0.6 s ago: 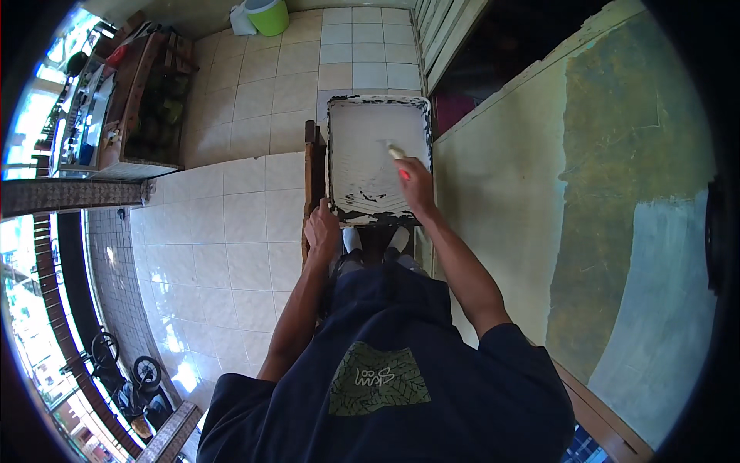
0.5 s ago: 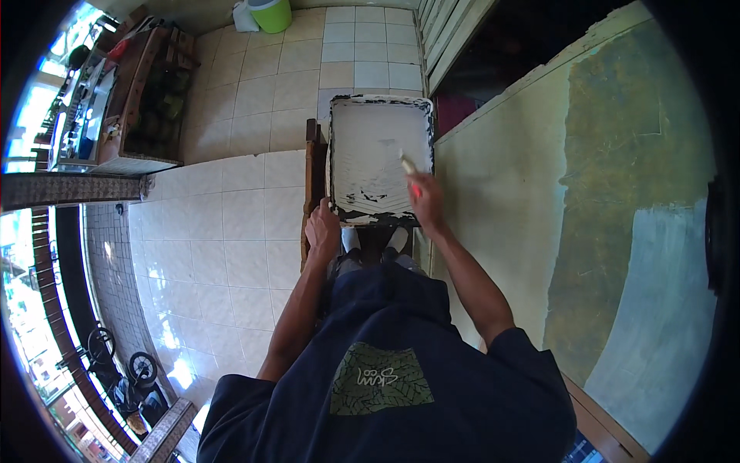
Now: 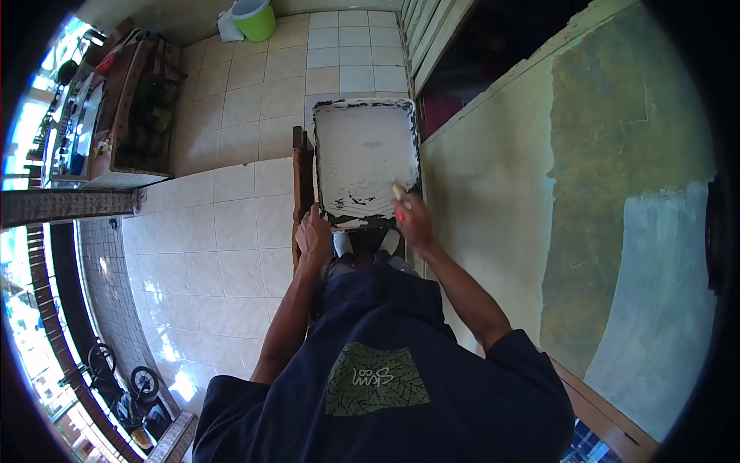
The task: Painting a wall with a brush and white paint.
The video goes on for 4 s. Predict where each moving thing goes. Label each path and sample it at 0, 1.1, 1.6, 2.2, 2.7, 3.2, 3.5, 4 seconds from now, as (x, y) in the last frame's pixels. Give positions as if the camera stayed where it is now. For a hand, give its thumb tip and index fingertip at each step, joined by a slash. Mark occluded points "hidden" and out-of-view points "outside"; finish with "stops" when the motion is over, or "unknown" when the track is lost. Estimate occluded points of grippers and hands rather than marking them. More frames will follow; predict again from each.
paintbrush with red-tipped wooden handle: (400, 197) (387, 167) (387, 153) (375, 152) (356, 191) (368, 166) (370, 157) (379, 201)
left hand: (322, 221)/(315, 205) (327, 221)/(318, 201) (321, 221)/(315, 201) (318, 221)/(309, 203) (318, 224)/(311, 206) (311, 223)/(306, 205) (307, 224)/(302, 206) (327, 232)/(321, 212)
right hand: (399, 209)/(395, 199) (390, 181)/(384, 173) (385, 168)/(382, 159) (377, 163)/(374, 159) (361, 197)/(355, 192) (371, 161)/(374, 162) (371, 156)/(373, 154) (384, 213)/(378, 204)

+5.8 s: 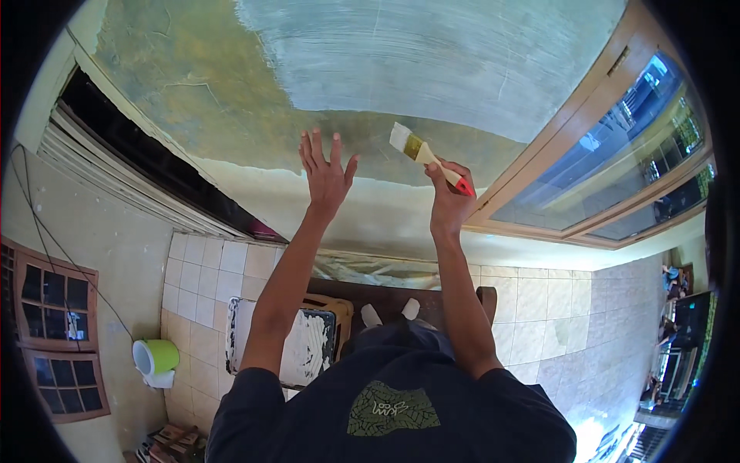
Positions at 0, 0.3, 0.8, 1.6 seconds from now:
paintbrush with red-tipped wooden handle: (427, 156) (435, 146) (428, 156) (505, 173)
left hand: (356, 155)/(336, 131) (376, 146)/(361, 118) (381, 150)/(358, 122) (386, 151)/(362, 123)
right hand: (434, 165)/(441, 161) (441, 154)/(447, 152) (438, 167)/(443, 165) (500, 178)/(504, 177)

